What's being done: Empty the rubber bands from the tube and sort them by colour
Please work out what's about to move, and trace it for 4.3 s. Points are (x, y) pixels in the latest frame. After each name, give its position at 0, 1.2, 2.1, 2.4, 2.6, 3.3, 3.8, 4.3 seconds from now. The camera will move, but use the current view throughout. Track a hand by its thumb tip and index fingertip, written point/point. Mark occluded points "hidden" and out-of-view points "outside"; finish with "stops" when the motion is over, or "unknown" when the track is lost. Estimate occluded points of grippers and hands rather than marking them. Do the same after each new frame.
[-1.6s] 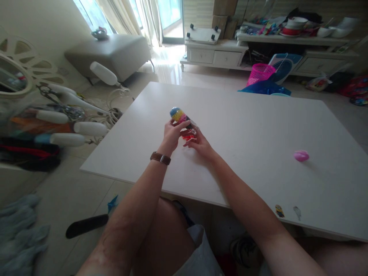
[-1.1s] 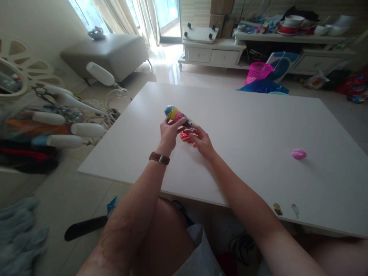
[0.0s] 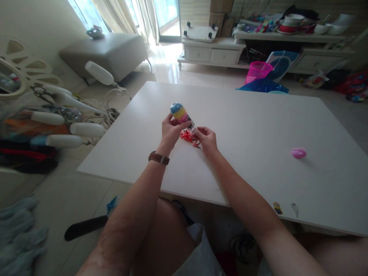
clear plastic tube: (182, 117) (174, 113) (180, 115) (180, 115) (181, 115) (176, 112) (182, 114) (186, 116)
left hand: (192, 123)/(184, 115) (184, 119)/(176, 112) (189, 121)/(182, 114) (190, 119)/(182, 115) (190, 119)/(184, 115) (186, 118)/(179, 112) (190, 125)/(184, 117) (194, 127)/(187, 117)
right hand: (193, 129)/(195, 130) (197, 131)/(198, 133) (197, 129)/(198, 133) (192, 130)/(191, 132) (193, 128)/(194, 135) (198, 129)/(199, 131) (200, 131)/(199, 128) (195, 133)/(196, 120)

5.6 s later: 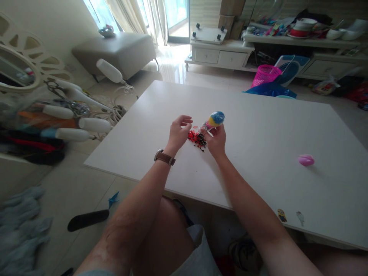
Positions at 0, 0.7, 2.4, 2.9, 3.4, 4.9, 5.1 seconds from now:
clear plastic tube: (213, 122) (214, 123) (192, 117) (197, 117) (195, 117) (198, 120) (202, 122)
left hand: (190, 126)/(192, 120) (195, 133)/(194, 126) (199, 124)/(196, 119) (201, 125)/(199, 121) (200, 124)/(198, 122) (202, 126)/(200, 122) (201, 127)/(201, 123)
right hand: (201, 128)/(209, 124) (200, 129)/(208, 124) (193, 137)/(207, 111) (201, 132)/(209, 112) unknown

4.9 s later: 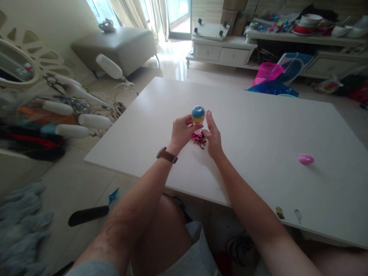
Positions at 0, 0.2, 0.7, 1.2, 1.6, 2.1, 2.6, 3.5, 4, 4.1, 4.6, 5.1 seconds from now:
clear plastic tube: (198, 117) (202, 119) (199, 118) (204, 119) (213, 120) (211, 121) (211, 120) (211, 121) (214, 123) (214, 121) (214, 122) (210, 121)
left hand: (202, 124)/(200, 120) (201, 124)/(201, 120) (203, 125)/(202, 121) (204, 128)/(206, 123) (195, 131)/(198, 113) (190, 131)/(195, 121) (191, 132)/(196, 124) (192, 132)/(196, 125) (194, 134)/(197, 127) (195, 134)/(198, 127) (201, 140)/(200, 129) (201, 141)/(201, 131)

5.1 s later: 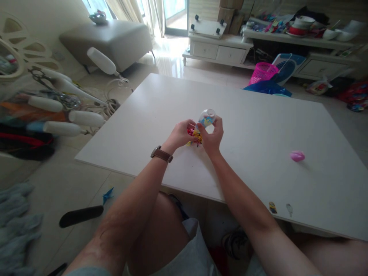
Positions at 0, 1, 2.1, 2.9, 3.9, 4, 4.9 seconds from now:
clear plastic tube: (206, 120) (206, 119) (207, 117) (219, 119) (223, 117) (213, 118) (215, 118)
left hand: (197, 140)/(197, 129) (196, 137)/(196, 126) (196, 138)/(197, 126) (195, 133)/(195, 123) (192, 129)/(190, 122) (190, 131)/(190, 124) (200, 126)/(196, 123)
right hand: (199, 123)/(207, 118) (198, 123)/(207, 117) (201, 122)/(211, 115) (208, 121)/(216, 113) (218, 117)/(224, 113) (211, 118)/(219, 112) (210, 119)/(218, 114)

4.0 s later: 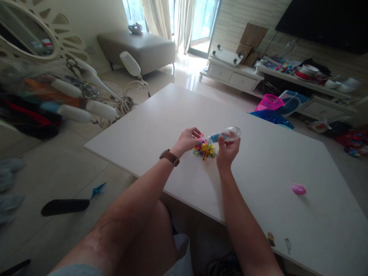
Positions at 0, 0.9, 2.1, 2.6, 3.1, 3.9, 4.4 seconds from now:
clear plastic tube: (226, 136) (228, 137) (227, 134) (225, 135) (224, 134) (222, 135) (234, 136)
left hand: (200, 143)/(201, 136) (211, 141)/(208, 137) (204, 139)/(203, 138) (201, 145)/(205, 138) (207, 148)/(209, 139) (202, 148)/(206, 139) (207, 161)/(209, 138)
right hand: (224, 136)/(232, 132) (224, 137)/(231, 133) (215, 137)/(222, 134) (215, 138)/(222, 134) (214, 138)/(220, 134) (213, 138)/(219, 135) (224, 137)/(228, 136)

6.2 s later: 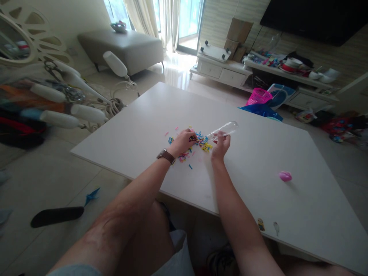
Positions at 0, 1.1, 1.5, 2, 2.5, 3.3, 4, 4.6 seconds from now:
clear plastic tube: (224, 130) (223, 130) (221, 130) (222, 130) (222, 128) (222, 129) (221, 128) (234, 128)
left hand: (196, 141)/(198, 139) (192, 137)/(194, 131) (188, 160)/(190, 141) (191, 133)/(190, 127) (189, 161)/(194, 141) (179, 133)/(179, 130) (179, 133)/(182, 132) (189, 140)/(189, 136)
right hand: (221, 132)/(219, 134) (219, 131)/(218, 134) (219, 131)/(217, 135) (219, 132)/(217, 135) (219, 132)/(219, 130) (219, 132)/(220, 130) (219, 133)/(220, 129) (231, 132)/(241, 134)

